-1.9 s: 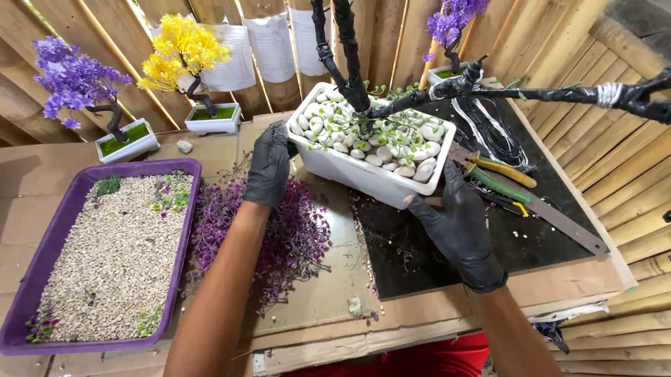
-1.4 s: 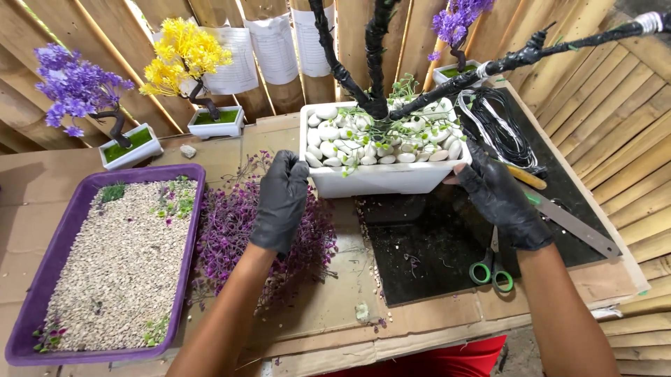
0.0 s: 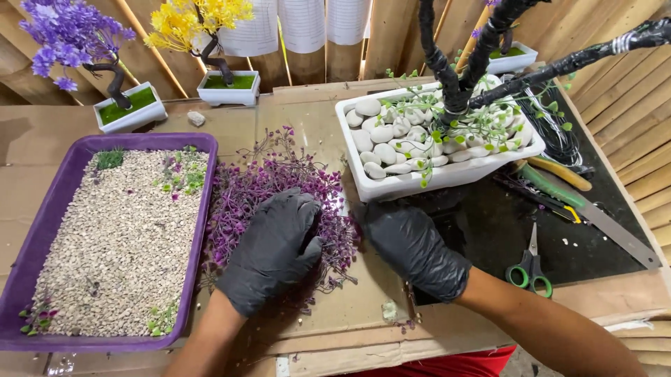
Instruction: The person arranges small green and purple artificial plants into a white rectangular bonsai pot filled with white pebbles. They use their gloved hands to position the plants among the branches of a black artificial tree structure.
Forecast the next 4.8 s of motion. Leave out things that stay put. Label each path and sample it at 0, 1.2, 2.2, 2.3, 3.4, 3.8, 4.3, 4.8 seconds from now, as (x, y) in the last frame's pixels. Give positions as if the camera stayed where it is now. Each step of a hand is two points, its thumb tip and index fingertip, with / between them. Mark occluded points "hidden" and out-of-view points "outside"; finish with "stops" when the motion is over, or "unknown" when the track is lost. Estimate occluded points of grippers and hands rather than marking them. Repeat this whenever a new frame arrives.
purple artificial flower sprig: hidden (414, 232) hidden hidden hidden (364, 229) (372, 222) hidden
left hand: (320, 237)/(317, 209) (392, 267)/(402, 222) (334, 66)/(360, 62) (331, 68)/(355, 66) (327, 254)/(324, 213) (318, 247)/(317, 213) (396, 246)/(397, 205) (402, 158)/(404, 150)
right hand: (365, 225)/(358, 207) (445, 249)/(437, 244) (372, 264)/(365, 230) (358, 263)/(351, 232) (346, 245)/(328, 240) (385, 225)/(378, 222) (388, 239)/(387, 221) (402, 230)/(407, 195)

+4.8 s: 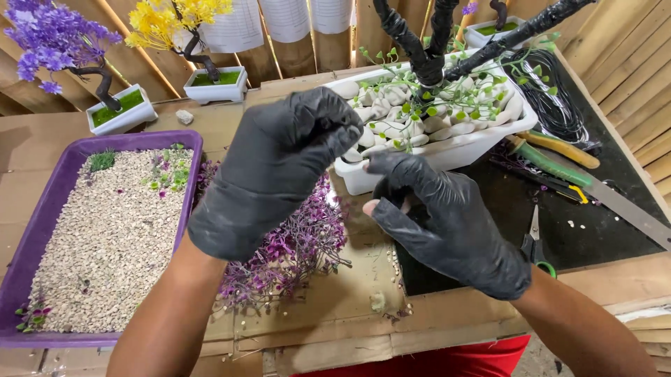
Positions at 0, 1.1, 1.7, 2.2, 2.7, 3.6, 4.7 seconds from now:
left hand: (360, 129)/(362, 121) (395, 93)/(367, 107) (400, 92)/(381, 107) (405, 88)/(374, 107) (407, 94)/(382, 111) (410, 93)/(396, 106) (399, 96)/(370, 108)
right hand: (371, 210)/(373, 171) (504, 122)/(510, 126) (501, 126)/(509, 125) (500, 125)/(510, 130) (501, 126)/(513, 128) (487, 58)/(494, 38) (455, 69)/(456, 51)

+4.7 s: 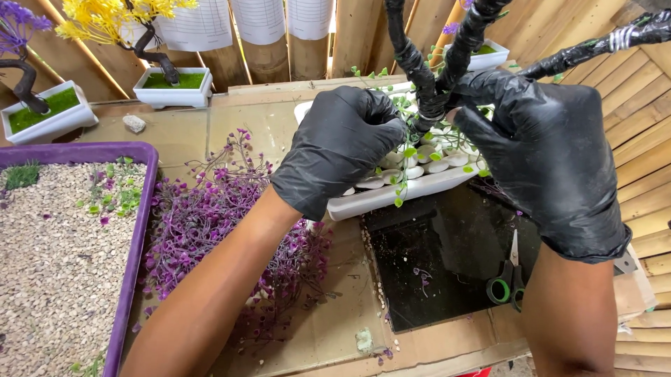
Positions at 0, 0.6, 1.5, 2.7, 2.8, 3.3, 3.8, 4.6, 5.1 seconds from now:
purple artificial flower sprig: hidden hidden hidden hidden hidden hidden hidden (336, 267) (307, 298)
left hand: (394, 125)/(364, 139) (392, 124)/(369, 140) (404, 117)/(387, 141) (398, 109)/(375, 122) (396, 108)/(377, 122) (383, 119)/(381, 100) (285, 260)/(268, 228) (289, 310)/(268, 227) (301, 290)/(310, 263)
right hand: (457, 104)/(462, 87) (459, 108)/(457, 82) (459, 106)/(458, 76) (466, 103)/(466, 82) (467, 103)/(464, 79) (477, 98)/(476, 79) (378, 343)/(358, 342) (364, 273)/(361, 260) (381, 305)/(379, 284)

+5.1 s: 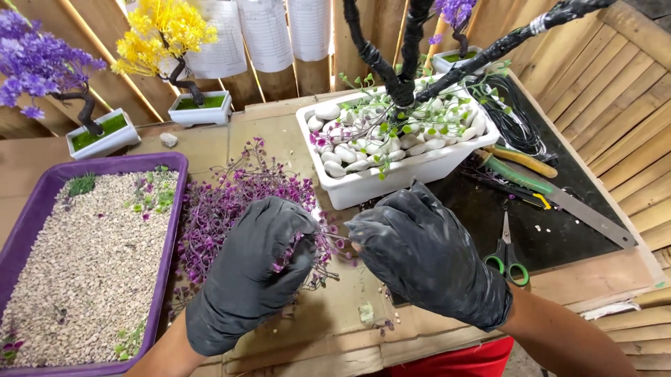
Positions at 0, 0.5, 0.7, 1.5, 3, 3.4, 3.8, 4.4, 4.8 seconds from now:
purple artificial flower sprig: (304, 246) (370, 174) (334, 118) (372, 128) (332, 92) (330, 89) stops
left hand: (301, 246)/(307, 223) (325, 158)/(328, 159) (342, 108)/(334, 106) (360, 116)/(369, 102) (379, 110)/(377, 103) stops
right hand: (361, 244)/(359, 229) (438, 190)/(433, 186) (488, 83)/(501, 79) (422, 74)/(423, 29) (421, 73)/(423, 36) stops

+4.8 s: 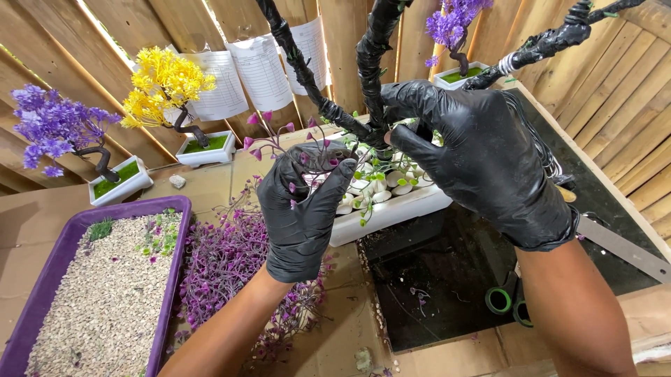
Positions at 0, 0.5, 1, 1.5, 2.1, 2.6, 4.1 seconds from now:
purple artificial flower sprig: (296, 143) (296, 142) (298, 139) (296, 135) (302, 160) (339, 170) (314, 152)
left hand: (345, 162)/(339, 155) (348, 160)/(341, 156) (347, 158)/(340, 154) (345, 157)/(335, 164) (354, 159)/(343, 170) (267, 184)/(250, 156) (350, 148)/(348, 145)
right hand: (389, 125)/(382, 91) (389, 126)/(383, 95) (391, 128)/(383, 95) (393, 129)/(387, 95) (391, 133)/(391, 95) (393, 134)/(390, 97) (390, 138)/(387, 102)

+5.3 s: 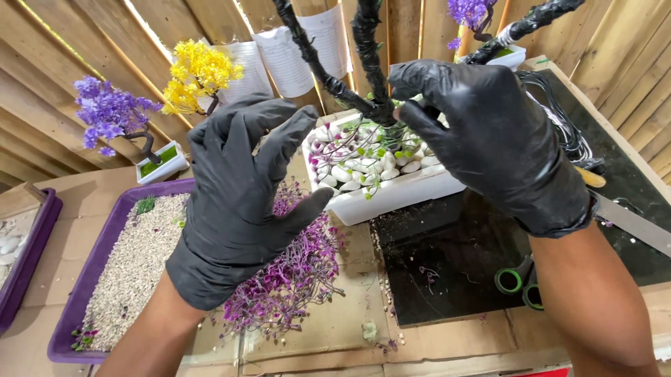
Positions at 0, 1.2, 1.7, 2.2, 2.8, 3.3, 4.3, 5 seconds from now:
purple artificial flower sprig: (338, 141) (351, 144) (354, 145) (338, 137) stops
purple artificial flower sprig: hidden hidden hidden hidden hidden (321, 261) (331, 247) (251, 296)
left hand: (332, 184)/(310, 109) (367, 127)/(362, 131) (367, 122)/(374, 121) (333, 115)/(337, 122) (297, 286)/(288, 225) (286, 278)/(286, 241) (294, 288)/(278, 244) (331, 281)/(327, 268)
right hand: (397, 105)/(399, 70) (379, 106)/(390, 65) (390, 105)/(394, 54) (396, 96)/(391, 48) (307, 270)/(330, 283) (324, 280)/(334, 266) (366, 261)/(364, 239) (330, 294)/(329, 275)

